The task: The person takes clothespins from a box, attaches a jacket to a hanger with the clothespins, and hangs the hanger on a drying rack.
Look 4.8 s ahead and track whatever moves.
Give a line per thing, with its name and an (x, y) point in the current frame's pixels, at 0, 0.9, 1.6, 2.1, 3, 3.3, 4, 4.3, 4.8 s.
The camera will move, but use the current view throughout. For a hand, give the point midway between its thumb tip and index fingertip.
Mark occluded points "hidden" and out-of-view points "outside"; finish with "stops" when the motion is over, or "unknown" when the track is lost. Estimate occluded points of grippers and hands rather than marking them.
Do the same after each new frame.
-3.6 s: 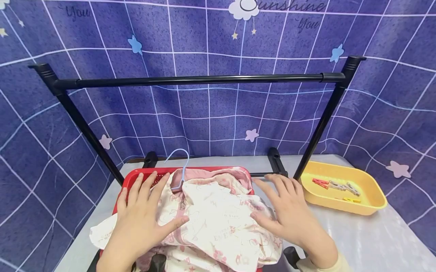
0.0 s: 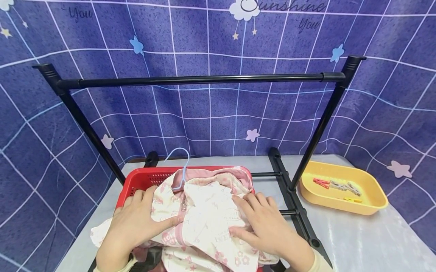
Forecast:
left hand: (165, 203) (166, 205) (166, 206) (169, 206) (169, 202) (169, 200) (170, 198) stops
right hand: (226, 213) (226, 210) (227, 209) (229, 207) (234, 203) (236, 202) (240, 198) (242, 197) (245, 196)

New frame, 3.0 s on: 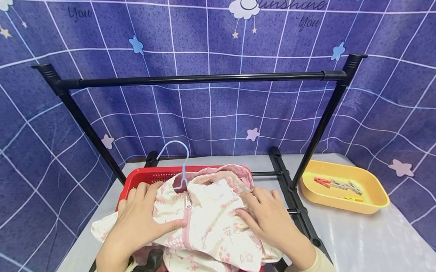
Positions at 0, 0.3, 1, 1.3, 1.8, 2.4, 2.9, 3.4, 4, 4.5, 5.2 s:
left hand: (170, 202) (170, 200) (171, 198) (173, 197) (172, 197) (173, 197) (172, 196) (174, 194) (172, 192) stops
right hand: (235, 203) (237, 201) (241, 198) (243, 197) (245, 195) (248, 193) (253, 192) (257, 191) (260, 192) stops

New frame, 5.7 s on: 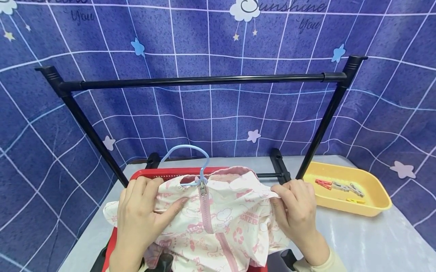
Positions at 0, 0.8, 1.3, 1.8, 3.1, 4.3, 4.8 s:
white and pink jacket on a blue hanger: (211, 218) (213, 218) (214, 218) (216, 218) (218, 217) stops
left hand: (169, 190) (165, 191) (162, 191) (161, 190) (158, 192) (156, 194) (154, 194)
right hand: (268, 192) (272, 190) (275, 189) (277, 187) (282, 185) stops

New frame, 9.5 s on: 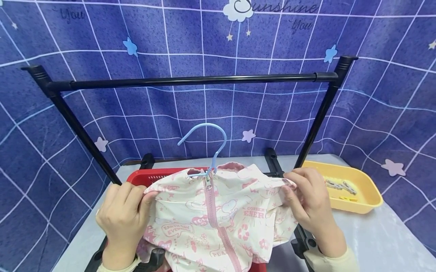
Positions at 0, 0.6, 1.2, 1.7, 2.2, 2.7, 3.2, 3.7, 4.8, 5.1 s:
right hand: (281, 181) (296, 177) (307, 172) (311, 169) (314, 167) (314, 165) (316, 164) stops

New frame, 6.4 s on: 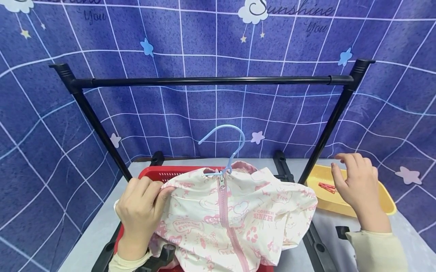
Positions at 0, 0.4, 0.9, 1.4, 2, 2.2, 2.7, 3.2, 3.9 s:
right hand: (332, 161) (333, 161) (336, 160) (338, 160) (341, 160) (341, 161) (340, 161) stops

